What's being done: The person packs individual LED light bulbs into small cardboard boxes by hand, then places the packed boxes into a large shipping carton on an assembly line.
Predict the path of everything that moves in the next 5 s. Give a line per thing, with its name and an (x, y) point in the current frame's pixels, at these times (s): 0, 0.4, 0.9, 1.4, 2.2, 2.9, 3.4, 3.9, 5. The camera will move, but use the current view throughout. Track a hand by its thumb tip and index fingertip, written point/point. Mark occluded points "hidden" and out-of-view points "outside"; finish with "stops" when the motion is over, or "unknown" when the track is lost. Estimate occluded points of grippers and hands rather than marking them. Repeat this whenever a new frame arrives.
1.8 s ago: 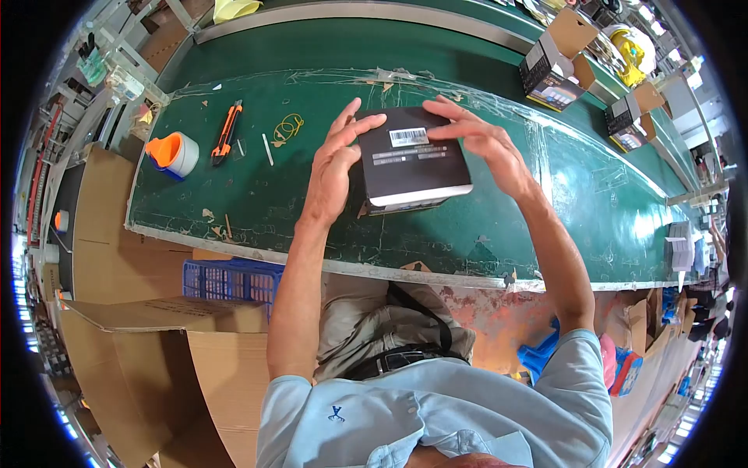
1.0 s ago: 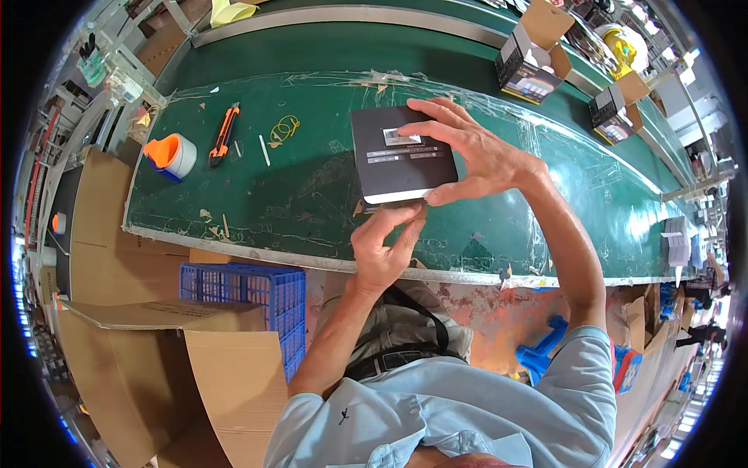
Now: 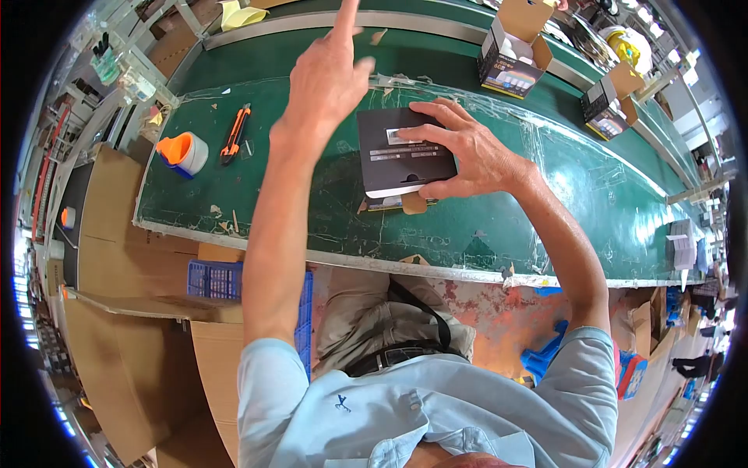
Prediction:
black light bulb box: (406, 157) (406, 154) (403, 153) (406, 150) (402, 150) (398, 150) (395, 167) (90, 326) (179, 343)
left hand: (376, 61)/(371, 22) (400, 192)/(386, 141) (391, 184)/(385, 151) (399, 188)/(399, 153) (405, 187)/(403, 142) (409, 188)/(402, 143) (418, 188)/(419, 124) (167, 374)/(58, 292) (193, 348)/(170, 334)
right hand: (429, 187)/(402, 133) (427, 181)/(405, 131) (419, 198)/(402, 145) (433, 193)/(410, 156) (422, 183)/(428, 178) (416, 188)/(418, 181) (482, 151)/(481, 148) (467, 168)/(468, 166) (459, 174)/(462, 173)

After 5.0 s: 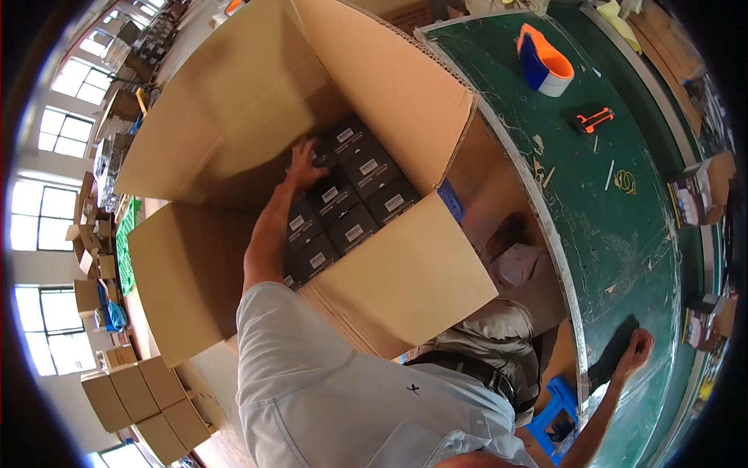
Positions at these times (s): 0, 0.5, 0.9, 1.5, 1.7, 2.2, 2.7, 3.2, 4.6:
black light bulb box: (698, 194) (698, 194) (687, 168) (674, 283) (668, 321) (654, 306) (656, 313) stops
left hand: (325, 174)/(318, 140) (326, 130)/(327, 121) (502, 351)/(493, 343) (643, 300)/(648, 269) (664, 302)/(666, 271) (672, 299)/(678, 254) (662, 298)/(677, 283) (652, 314)/(678, 286) (647, 335)/(664, 315)
right hand: (639, 332)/(639, 332) (668, 302)/(677, 296) (697, 204)/(707, 192) (667, 319)/(673, 314) (656, 370)/(665, 365) (682, 308)/(681, 285) (677, 320)/(680, 302) (647, 343)/(671, 302) (638, 344)/(665, 324)

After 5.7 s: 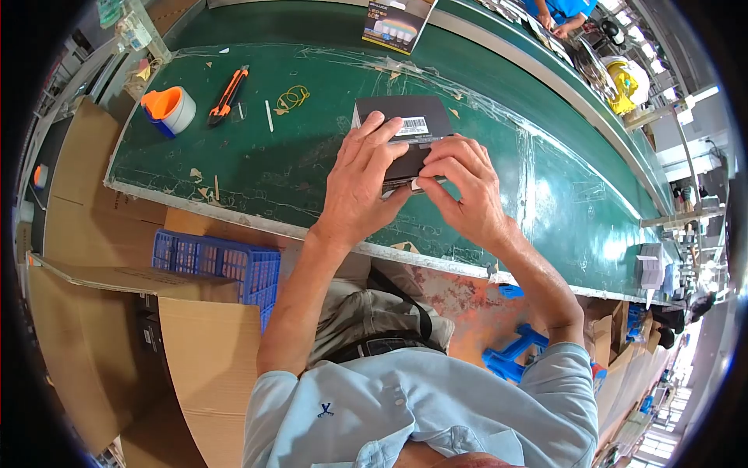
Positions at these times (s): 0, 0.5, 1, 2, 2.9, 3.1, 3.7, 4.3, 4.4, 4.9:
black light bulb box: (402, 143) (403, 143) (403, 144) hidden (141, 362) (151, 359) (156, 364) hidden hidden hidden
black light bulb box: (396, 23) (396, 23) (396, 23) (396, 23) (396, 23) (396, 23) (396, 23) outside outside (308, 48)
right hand: (421, 184)/(428, 173) (418, 193)/(423, 181) (429, 172)/(431, 154) (459, 145)/(457, 145) (446, 151)/(449, 151) (446, 149)/(450, 150) (414, 132)/(417, 126) (281, 24)/(283, 14) (285, 18)/(289, 10) (403, 132)/(409, 121)

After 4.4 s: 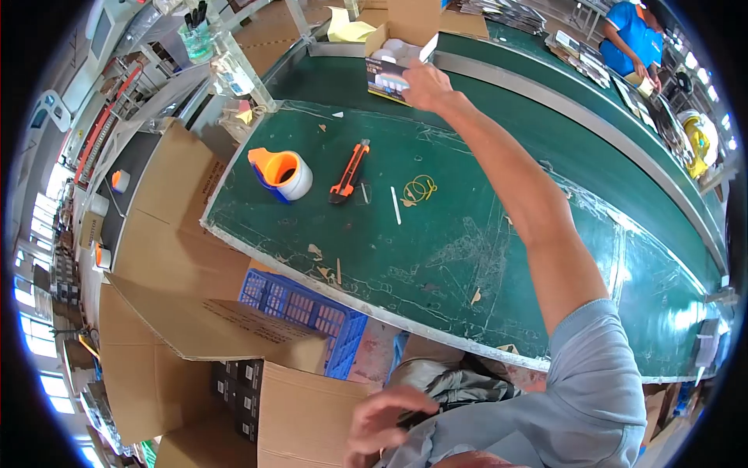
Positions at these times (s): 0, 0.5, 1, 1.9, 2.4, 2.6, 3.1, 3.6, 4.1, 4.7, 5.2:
black light bulb box: (399, 71) (490, 218) (502, 257) (491, 263) (501, 265) (504, 262) (503, 261) (505, 256) (501, 259) (507, 244) (507, 245)
left hand: (409, 427)/(420, 408) (475, 319)/(422, 259) (527, 300)/(499, 218) (524, 272)/(492, 217) (512, 274)/(507, 237) (502, 272)/(513, 250) (506, 330)/(516, 294) (516, 325)/(511, 296) (504, 324)/(516, 307) (525, 314)/(534, 295) (522, 313)/(532, 295)
right hand: (407, 94)/(409, 84) (536, 268)/(544, 261) (542, 334)/(549, 334) (544, 266)/(546, 228) (547, 267)/(547, 234) (568, 281)/(556, 259) (537, 335)/(537, 282) (544, 320)/(539, 282) (536, 324)/(537, 306) (537, 332)/(548, 323) (535, 324)/(548, 319)

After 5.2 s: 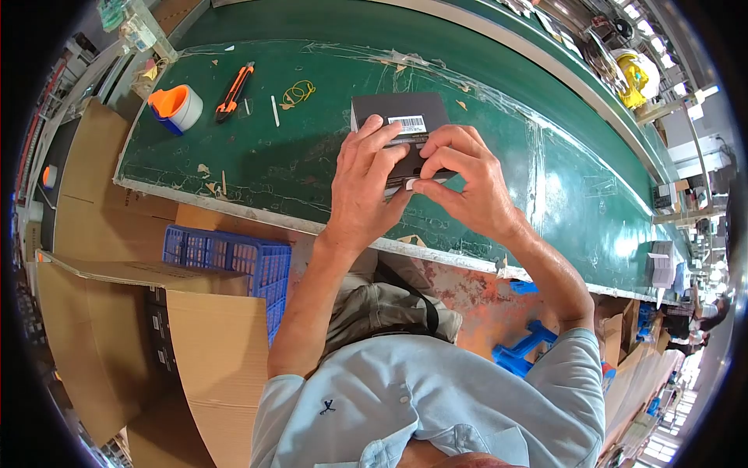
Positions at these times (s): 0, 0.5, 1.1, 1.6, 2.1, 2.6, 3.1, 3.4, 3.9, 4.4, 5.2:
black light bulb box: (401, 140) (403, 141) (398, 143) (411, 149) (137, 335) (112, 391) (157, 386) (164, 386) (165, 387) (174, 382) hidden
left hand: (407, 183)/(405, 150) (408, 184)/(406, 148) (413, 188)/(404, 155) (408, 193)/(431, 107) (231, 354)/(98, 380) (125, 398)/(100, 396) (173, 398)/(152, 383) (180, 404)/(160, 390) (165, 391)/(150, 382) (188, 382)/(173, 372) (326, 270)/(300, 282)
right hand: (419, 186)/(431, 175) (421, 191)/(427, 182) (425, 174)/(431, 164) (462, 182)/(466, 182) (461, 180)/(460, 182) (455, 180)/(459, 180) (457, 178)/(462, 177) (455, 177)/(462, 177) (453, 179)/(459, 180) (456, 174)/(465, 179) (436, 171)/(450, 177)

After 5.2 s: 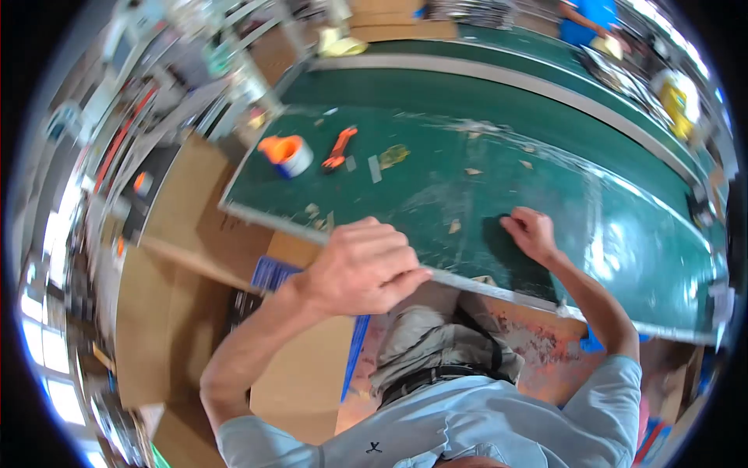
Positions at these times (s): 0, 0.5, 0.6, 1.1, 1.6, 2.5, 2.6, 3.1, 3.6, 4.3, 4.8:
left hand: (418, 270)/(401, 272) (540, 184)/(525, 190) (535, 181)/(521, 189) (521, 175)/(507, 189) (512, 174)/(503, 191) (506, 175)/(505, 183) (506, 178)/(506, 184) (508, 169)/(505, 188) (505, 169)/(500, 182) stops
right hand: (505, 221)/(516, 225) (512, 214)/(524, 220) (512, 212)/(524, 218) (529, 181)/(524, 198) (497, 173)/(499, 167) (491, 173)/(496, 174) stops

